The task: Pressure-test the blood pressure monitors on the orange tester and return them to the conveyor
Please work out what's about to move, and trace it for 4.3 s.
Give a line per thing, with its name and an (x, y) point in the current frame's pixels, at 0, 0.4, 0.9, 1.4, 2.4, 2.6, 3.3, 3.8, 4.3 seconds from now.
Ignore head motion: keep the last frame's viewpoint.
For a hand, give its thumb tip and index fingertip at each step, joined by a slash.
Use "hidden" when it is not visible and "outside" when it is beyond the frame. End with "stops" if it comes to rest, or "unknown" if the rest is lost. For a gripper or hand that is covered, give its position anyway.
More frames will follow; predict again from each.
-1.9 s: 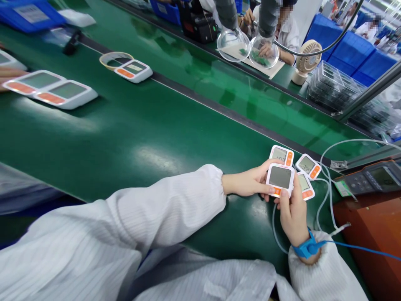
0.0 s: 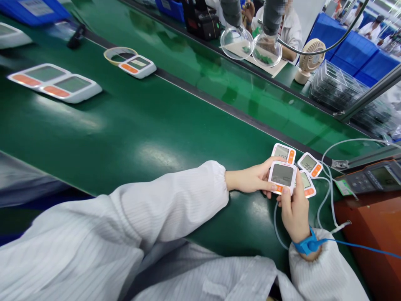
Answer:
white and orange blood pressure monitor: (282, 177) (282, 178) (273, 180) stops
left hand: (282, 191)/(287, 163) (282, 188)/(288, 164) (278, 171)/(277, 168) (274, 168)/(274, 170) unknown
right hand: (286, 189)/(295, 170) (285, 188)/(296, 169) (276, 189)/(285, 171) (274, 188)/(284, 170) outside outside outside outside outside

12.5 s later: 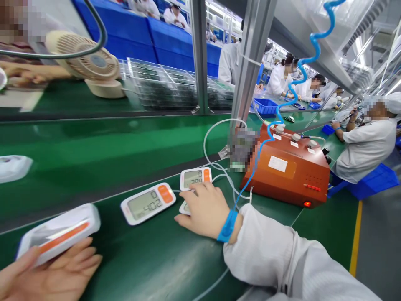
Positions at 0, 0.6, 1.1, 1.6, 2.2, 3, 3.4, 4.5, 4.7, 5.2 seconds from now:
white and orange blood pressure monitor: (190, 207) (171, 222) (129, 256) (129, 256) outside (10, 256) stops
white and orange blood pressure monitor: (148, 203) (148, 203) (148, 203) (148, 203) (148, 203) (145, 208) (140, 213) (101, 256) (90, 265) outside
translucent branched air tubing: (219, 280) (219, 280) (219, 280) outside outside outside outside outside outside outside
right hand: (175, 215)/(181, 195) (146, 238)/(159, 204) (157, 230)/(138, 225) (163, 242)/(167, 253) (154, 250)/(143, 249) (159, 221)/(148, 190) (155, 225)/(153, 188) (146, 234)/(139, 248) (153, 241)/(151, 254) (176, 205)/(172, 193)

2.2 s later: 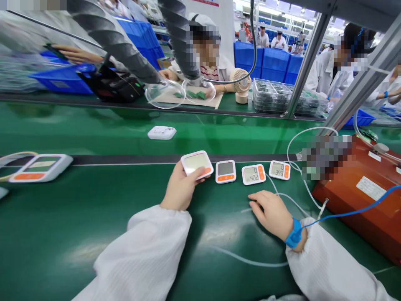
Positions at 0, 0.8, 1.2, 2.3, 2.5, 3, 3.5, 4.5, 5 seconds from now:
white and orange blood pressure monitor: (197, 166) (207, 172) stops
white and orange blood pressure monitor: (254, 174) (252, 175) (249, 176) (239, 191) (238, 193) (174, 161) (188, 169) (185, 171) (185, 171)
white and orange blood pressure monitor: (279, 170) (279, 170) (279, 170) (279, 170) (279, 170) (281, 168) (276, 169) (239, 196) (222, 178)
left hand: (209, 167)/(200, 158) (248, 198)/(251, 196) (253, 202)/(254, 200) (240, 190)/(243, 189) (239, 191)/(243, 187) (184, 164)/(181, 161) (194, 166)/(195, 165) (243, 193)/(246, 189) (227, 187)/(222, 161)
right hand: (252, 203)/(247, 200) (255, 187)/(255, 164) (251, 188)/(256, 164) (251, 191)/(246, 197) (251, 198)/(249, 205) (266, 181)/(264, 172) (274, 177)/(282, 161) (251, 195)/(251, 203) (252, 191)/(253, 179)

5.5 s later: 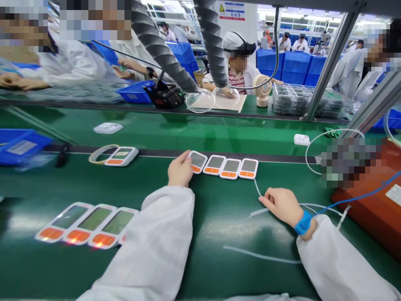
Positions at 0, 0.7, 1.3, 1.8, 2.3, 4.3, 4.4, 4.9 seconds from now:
white and orange blood pressure monitor: (214, 165) (219, 169) (222, 163) (237, 133) (239, 129) (173, 130) stops
white and orange blood pressure monitor: (224, 169) (204, 165) (205, 158) (215, 143) (224, 130) (162, 131) stops
white and orange blood pressure monitor: (133, 227) hidden hidden hidden hidden hidden (144, 227) (190, 192)
white and orange blood pressure monitor: (113, 227) (113, 227) (113, 227) hidden hidden hidden (118, 226) (166, 196)
white and orange blood pressure monitor: (90, 224) (90, 224) (90, 224) hidden hidden hidden (85, 227) (138, 198)
white and orange blood pressure monitor: (65, 222) (65, 222) hidden hidden hidden hidden (48, 228) (101, 204)
translucent branched air tubing: (274, 258) (265, 257) stops

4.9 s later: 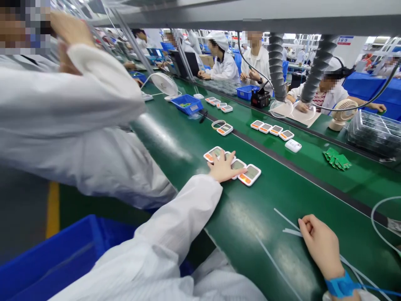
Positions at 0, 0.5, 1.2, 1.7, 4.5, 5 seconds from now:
white and orange blood pressure monitor: (249, 175) (275, 177) stops
white and orange blood pressure monitor: (236, 168) (262, 170) stops
white and orange blood pressure monitor: (225, 161) (250, 162) stops
white and orange blood pressure monitor: (214, 155) (240, 154) stops
left hand: (245, 170)/(234, 152) (272, 193)/(274, 180) (266, 196)/(269, 180) (252, 184)/(252, 170) unknown

